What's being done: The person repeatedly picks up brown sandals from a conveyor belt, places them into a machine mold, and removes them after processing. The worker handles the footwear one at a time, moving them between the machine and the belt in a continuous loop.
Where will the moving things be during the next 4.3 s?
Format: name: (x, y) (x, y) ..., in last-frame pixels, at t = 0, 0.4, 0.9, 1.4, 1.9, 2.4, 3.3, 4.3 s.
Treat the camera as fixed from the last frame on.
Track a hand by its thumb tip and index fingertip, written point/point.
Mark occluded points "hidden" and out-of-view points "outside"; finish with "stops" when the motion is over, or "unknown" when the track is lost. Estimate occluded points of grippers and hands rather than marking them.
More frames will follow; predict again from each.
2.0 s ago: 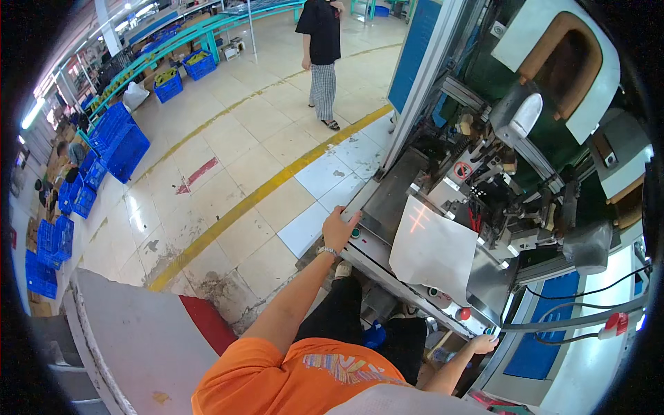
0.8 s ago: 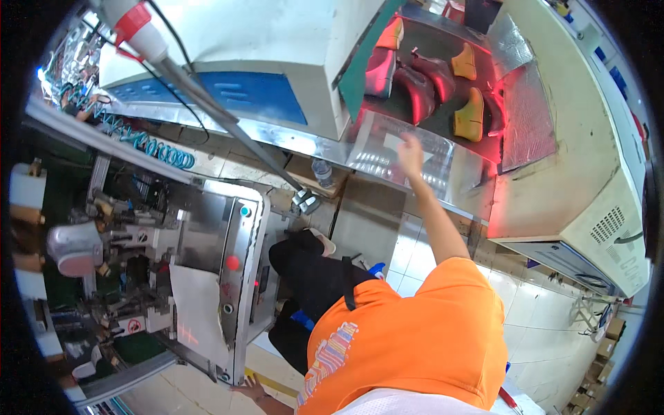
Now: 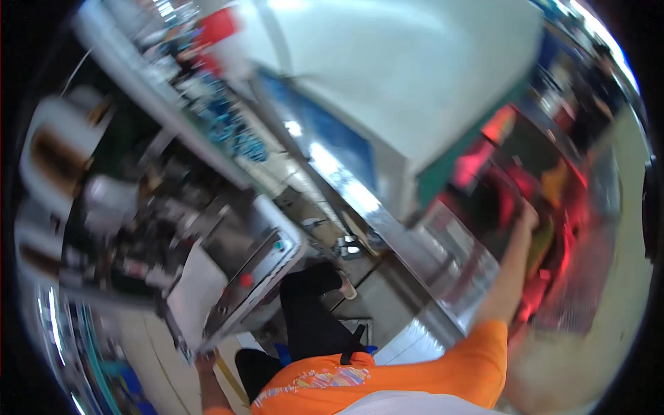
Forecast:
brown leather boot upper: (522, 185) (502, 217) (192, 258) (210, 265) (194, 259) (158, 318) (128, 332) (106, 242)
brown leather boot upper: (498, 197) (515, 276) (233, 300) (207, 313) (208, 296) (199, 268) stops
left hand: (194, 350)/(197, 346) (211, 350)/(213, 345) (240, 345)/(259, 337) (216, 333)/(225, 323) (212, 314)/(219, 301) (137, 313)/(139, 299) (114, 332)/(115, 322) (85, 247)/(85, 241)
right hand: (522, 196)/(523, 195) (546, 234)/(550, 238) (243, 273)/(248, 274) (217, 254)/(230, 251) (199, 239)/(200, 221) (168, 301)/(164, 284) (107, 305)/(109, 304) (87, 218)/(87, 211)

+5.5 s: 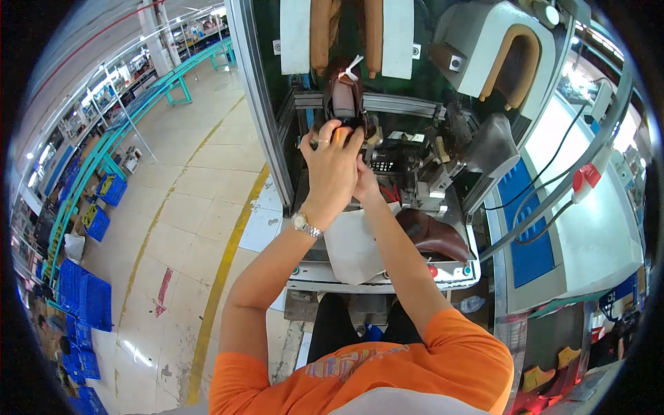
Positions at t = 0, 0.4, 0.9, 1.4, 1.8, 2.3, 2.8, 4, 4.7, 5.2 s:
brown leather boot upper: (344, 102) (343, 95) (336, 101) (337, 98) (344, 95) (332, 112) (340, 115) stops
brown leather boot upper: (433, 234) (433, 234) (433, 234) (433, 234) (433, 234) (433, 234) (433, 234) (485, 171) (464, 153) (473, 148)
left hand: (353, 152)/(360, 134) (352, 157)/(355, 134) (349, 153)/(351, 131) (352, 153)/(354, 137) (351, 158)/(356, 141) (315, 184)/(320, 163) (289, 271)/(272, 262) (467, 130)/(475, 135) (448, 121)/(450, 119) (486, 223)/(500, 192)
right hand: (358, 156)/(346, 157) (361, 155)/(349, 153) (360, 150)/(343, 143) (367, 159)/(353, 153) (365, 157)/(354, 154) (347, 159)/(340, 162) (451, 223)/(451, 216) (524, 164)/(515, 158) (497, 142)/(490, 136) (463, 190)/(450, 186)

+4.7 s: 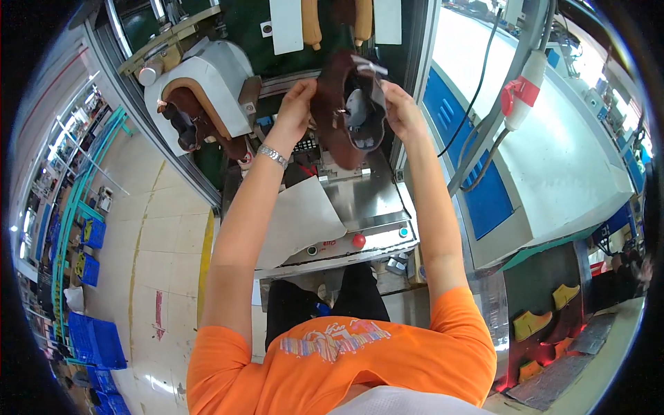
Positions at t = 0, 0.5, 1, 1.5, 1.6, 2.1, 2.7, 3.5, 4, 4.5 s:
brown leather boot upper: (349, 109) (351, 101) (356, 103) (342, 102) (366, 97) (350, 101) stops
brown leather boot upper: hidden hidden hidden hidden hidden hidden (522, 351) (523, 359) (539, 346) (537, 350)
left hand: (313, 83)/(318, 81) (363, 179)/(364, 140) (359, 197)/(363, 154) (354, 193)/(356, 154) (362, 191)/(367, 154) (356, 196)/(362, 156) (341, 265)/(348, 245) (292, 307)/(298, 295) (317, 297)/(325, 288) (333, 287)/(338, 283)
right hand: (384, 86)/(378, 83) (372, 148)/(357, 147) (358, 154)/(347, 153) (355, 142)/(353, 142) (363, 141)/(361, 140) (361, 142)/(357, 143) (397, 227)/(413, 217) (512, 367)/(504, 381) (538, 348)/(541, 350) (519, 347)/(517, 355)

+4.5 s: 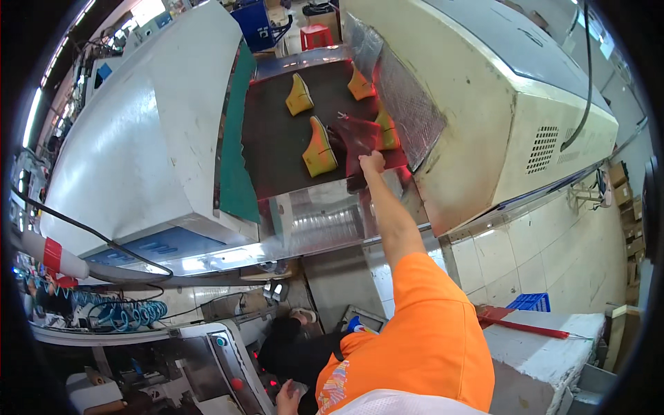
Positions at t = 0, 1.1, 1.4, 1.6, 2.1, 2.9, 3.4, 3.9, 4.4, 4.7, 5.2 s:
brown leather boot upper: hidden hidden hidden hidden hidden hidden hidden (221, 409) (320, 280) (270, 163) (260, 159)
brown leather boot upper: (359, 140) (208, 398) (217, 397) stops
brown leather boot upper: (342, 145) (196, 379) (212, 372) stops
left hand: (296, 390)/(292, 383) outside outside outside outside outside unknown
right hand: (357, 156)/(368, 154) (223, 374)/(215, 364) (227, 372)/(216, 362) (220, 358)/(211, 349) outside unknown

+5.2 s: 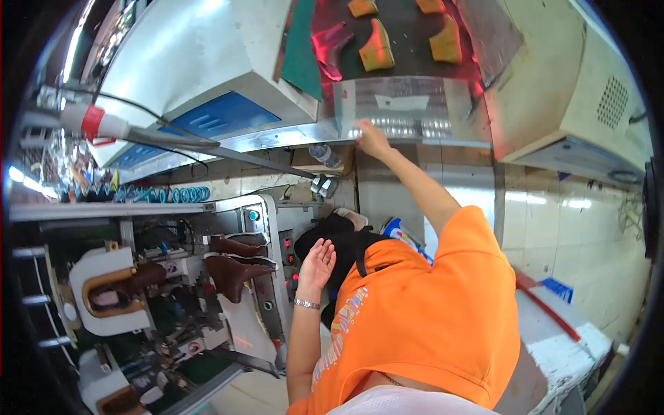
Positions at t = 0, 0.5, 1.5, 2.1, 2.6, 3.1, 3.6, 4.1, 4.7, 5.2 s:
brown leather boot upper: (232, 274) (232, 274) (232, 274) (224, 284) (189, 392) (161, 383) (154, 369) (161, 376) (156, 387) (150, 379)
left hand: (318, 245)/(320, 239) (320, 243)/(318, 237) (335, 284)/(334, 276) (281, 349)/(275, 341) (183, 403)/(180, 394) (154, 390)/(153, 386) (145, 377)/(144, 374) (162, 393)/(156, 389) (179, 393)/(165, 391) (186, 383)/(165, 383)
right hand: (361, 138)/(358, 121) (420, 138)/(441, 121) (296, 179)/(290, 175) (209, 282)/(208, 278) (157, 363)/(157, 365) (138, 361)/(136, 361) (124, 344)/(121, 345) (147, 349)/(147, 345) (188, 338)/(189, 346) (184, 330)/(186, 336)

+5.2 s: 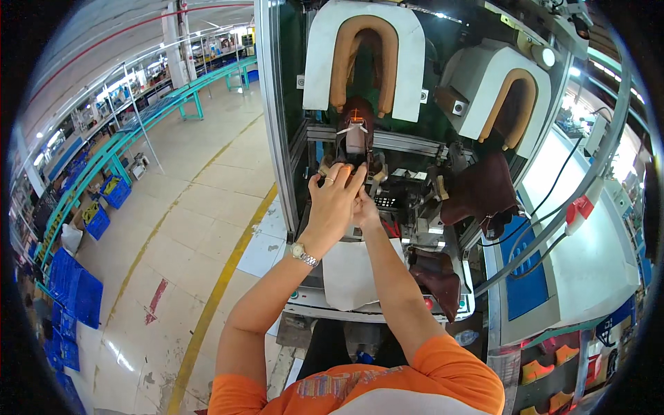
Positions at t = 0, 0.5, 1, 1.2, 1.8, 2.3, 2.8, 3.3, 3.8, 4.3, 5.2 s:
brown leather boot upper: (480, 193) (480, 193) (480, 193) (480, 193) (496, 270) (476, 336) (517, 414) (571, 333) hidden hidden hidden
brown leather boot upper: (356, 135) (353, 137) (355, 150) stops
brown leather boot upper: (437, 278) (437, 278) (437, 278) (437, 278) (437, 278) (437, 278) (437, 278) (437, 278) (437, 278) (424, 271) (450, 275)
left hand: (348, 195)/(361, 167) (344, 198)/(359, 170) (330, 213)/(339, 192) (281, 281)/(267, 267) (427, 325)/(416, 285) (480, 349)/(479, 328) (430, 357)/(429, 352) (426, 335)/(427, 331) (431, 364)/(436, 356) (403, 342)/(408, 331) (402, 315)/(406, 307)
right hand: (359, 186)/(349, 183) (360, 187)/(351, 184) (376, 210)/(362, 209) (455, 260)/(449, 256) (534, 251)/(534, 235) (506, 376)/(500, 365) (535, 397)/(537, 399) (556, 362)/(558, 376) (489, 332)/(490, 328) (435, 261)/(442, 261) (470, 274)/(458, 271)

